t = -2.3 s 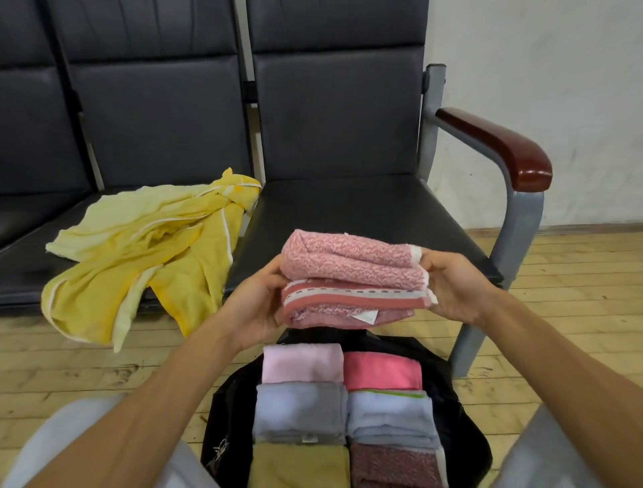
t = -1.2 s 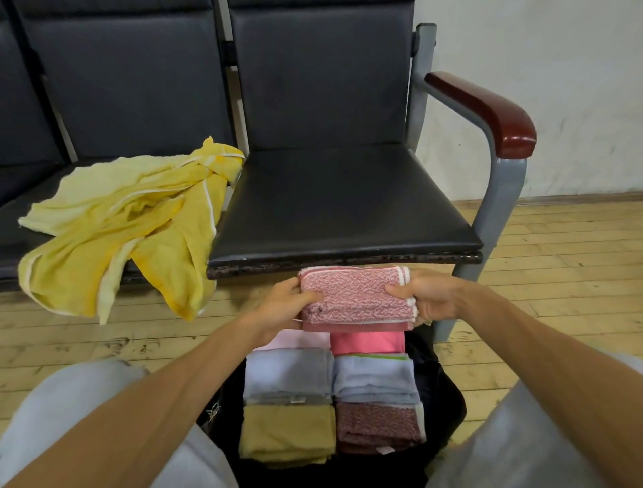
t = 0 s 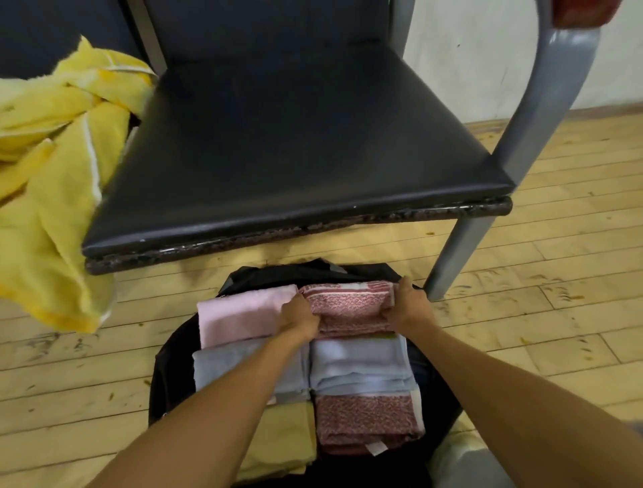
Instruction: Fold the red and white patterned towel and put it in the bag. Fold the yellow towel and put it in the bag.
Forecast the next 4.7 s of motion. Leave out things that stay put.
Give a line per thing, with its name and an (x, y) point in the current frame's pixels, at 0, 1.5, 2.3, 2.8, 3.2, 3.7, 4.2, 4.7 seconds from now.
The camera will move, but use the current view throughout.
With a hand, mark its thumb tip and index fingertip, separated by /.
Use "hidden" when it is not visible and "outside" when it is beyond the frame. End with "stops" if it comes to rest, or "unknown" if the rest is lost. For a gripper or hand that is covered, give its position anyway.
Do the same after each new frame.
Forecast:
red and white patterned towel: (349, 308) (368, 306) stops
yellow towel with white trim: (35, 126) (35, 126) (21, 181) (91, 164) (191, 174) (294, 200) (288, 228) (269, 239)
left hand: (314, 304)/(312, 299) outside outside outside outside (141, 187)/(125, 190) (201, 172)/(194, 177) (164, 186)/(193, 189)
right hand: (387, 307)/(399, 290) (9, 226)/(7, 223) outside outside (111, 149)/(111, 110) (316, 159)/(326, 170) (249, 174)/(263, 172) (242, 207)/(234, 218)

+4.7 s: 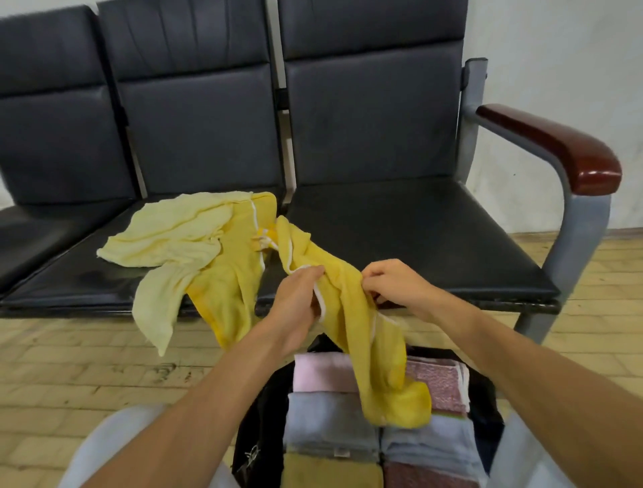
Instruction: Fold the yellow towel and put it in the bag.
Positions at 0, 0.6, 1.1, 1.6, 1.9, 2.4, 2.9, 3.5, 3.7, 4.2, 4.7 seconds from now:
yellow towel with white trim: (352, 312) (360, 314) (363, 345) (352, 324) (349, 326) (356, 321) (352, 322) (366, 367) (359, 321) (357, 319) (357, 317)
left hand: (323, 268)/(333, 271) (286, 284)/(300, 286) (282, 305)/(299, 301) (257, 264)/(257, 261) (242, 257)/(256, 253) (259, 264)/(258, 247) (253, 258)/(261, 272) (238, 240)/(219, 275) (236, 239)/(222, 271) (238, 250)/(240, 266) (232, 253)/(234, 254)
right hand: (360, 285)/(355, 291) (418, 259)/(418, 254) (453, 273)/(433, 269) (457, 266)/(449, 243) (469, 248)/(470, 248) (459, 264)/(467, 231) (441, 258)/(438, 275) (494, 223)/(479, 228) (495, 222)/(485, 224) (479, 237)/(481, 242) (484, 238)/(478, 236)

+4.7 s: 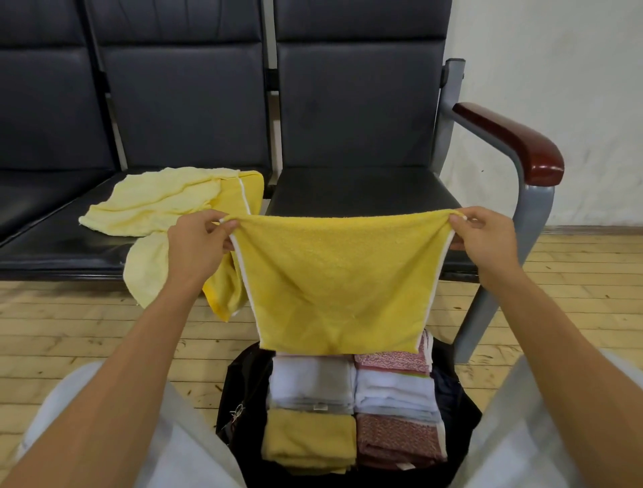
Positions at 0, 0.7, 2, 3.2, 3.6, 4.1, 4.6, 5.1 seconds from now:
yellow towel with white trim: (342, 282) (340, 289) (354, 245) (359, 236) (355, 239) (354, 244) (357, 242) (387, 255)
left hand: (233, 217)/(234, 218) (231, 218)/(233, 211) (261, 159)/(260, 159) (280, 236)/(280, 234) (281, 238)/(267, 253) (284, 245)/(274, 245) (309, 179)/(303, 182) (415, 231)/(412, 231)
right hand: (453, 214)/(448, 213) (451, 214)/(448, 207) (439, 166)/(431, 173) (445, 227)/(447, 244) (434, 243)/(444, 242) (428, 233)/(440, 239) (413, 236)/(416, 250) (421, 251)/(414, 256)

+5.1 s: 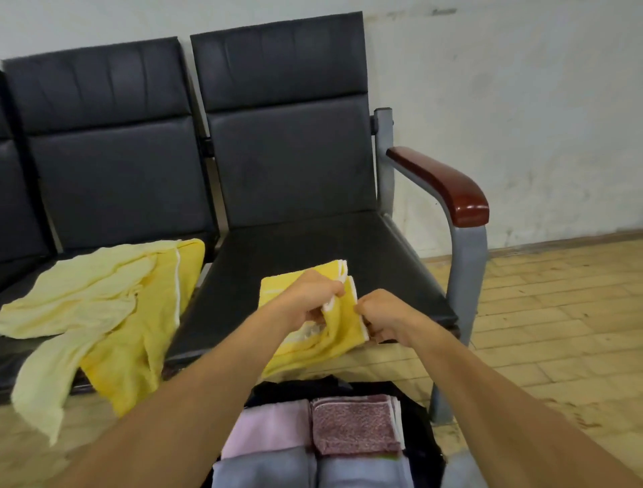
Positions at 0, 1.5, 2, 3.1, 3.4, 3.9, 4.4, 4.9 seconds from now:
yellow towel with white trim: (316, 327) (260, 347) (279, 320) (279, 362) (274, 426) outside outside outside
left hand: (342, 295)/(338, 296) (224, 328)/(233, 327) (227, 329)/(235, 296) (241, 352)/(245, 347) (239, 436)/(239, 419) outside outside (189, 481)/outside
right hand: (356, 314)/(348, 322) (299, 323)/(289, 318) (325, 313)/(308, 297) (308, 351)/(306, 345) (302, 426)/(311, 413) outside outside (296, 462)/(299, 467)

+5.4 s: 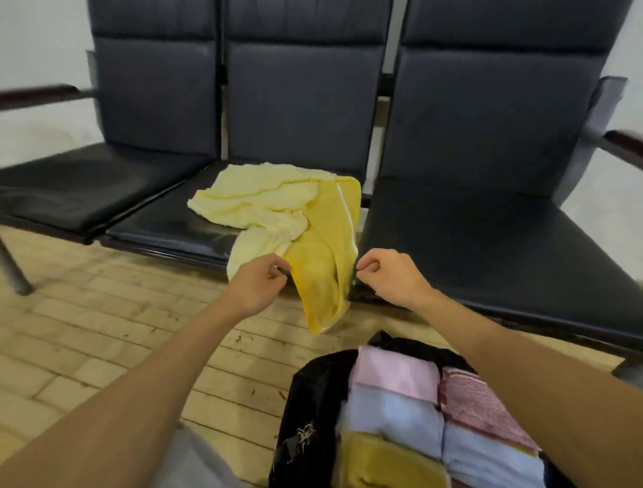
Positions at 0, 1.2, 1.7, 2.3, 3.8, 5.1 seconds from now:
yellow towel with white trim: (325, 247) (414, 248) (449, 282) (454, 291) (554, 304) (556, 333)
pale yellow towel: (261, 206) (261, 206) (261, 206) (261, 206) (315, 230) (305, 229)
left hand: (284, 274)/(291, 270) (365, 251)/(370, 242) (373, 257)/(371, 242) (383, 254)/(383, 240) (416, 249)/(404, 235) (536, 344)/(527, 329)
right hand: (360, 271)/(356, 269) (496, 223)/(495, 217) (516, 257)/(506, 258) (500, 269)/(494, 269) (614, 273)/(601, 273) (606, 312)/(619, 321)

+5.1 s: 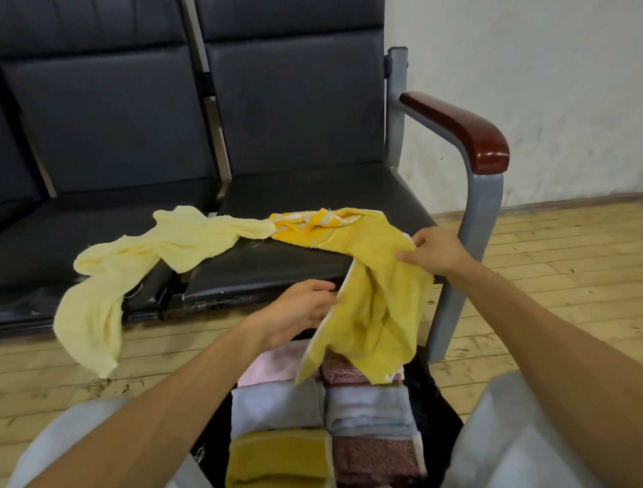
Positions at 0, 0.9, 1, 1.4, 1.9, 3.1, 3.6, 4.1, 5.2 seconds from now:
yellow towel with white trim: (372, 282) (343, 284) (335, 290) (322, 298) (316, 297) (281, 322) (274, 314) (278, 328) (279, 341)
left hand: (341, 300)/(339, 289) (271, 265)/(276, 279) (279, 260)/(285, 278) (283, 316)/(291, 309) (232, 250)/(249, 250) (123, 227)/(130, 231) (122, 245)/(128, 228) (130, 233)/(139, 232) (124, 222)/(135, 222)
right hand: (394, 253)/(409, 256) (391, 226)/(397, 227) (374, 228)/(377, 227) (343, 243)/(342, 241) (376, 222)/(375, 225) (407, 197)/(419, 189) (401, 198)/(393, 200) (383, 225)/(384, 204) (407, 194)/(402, 196)

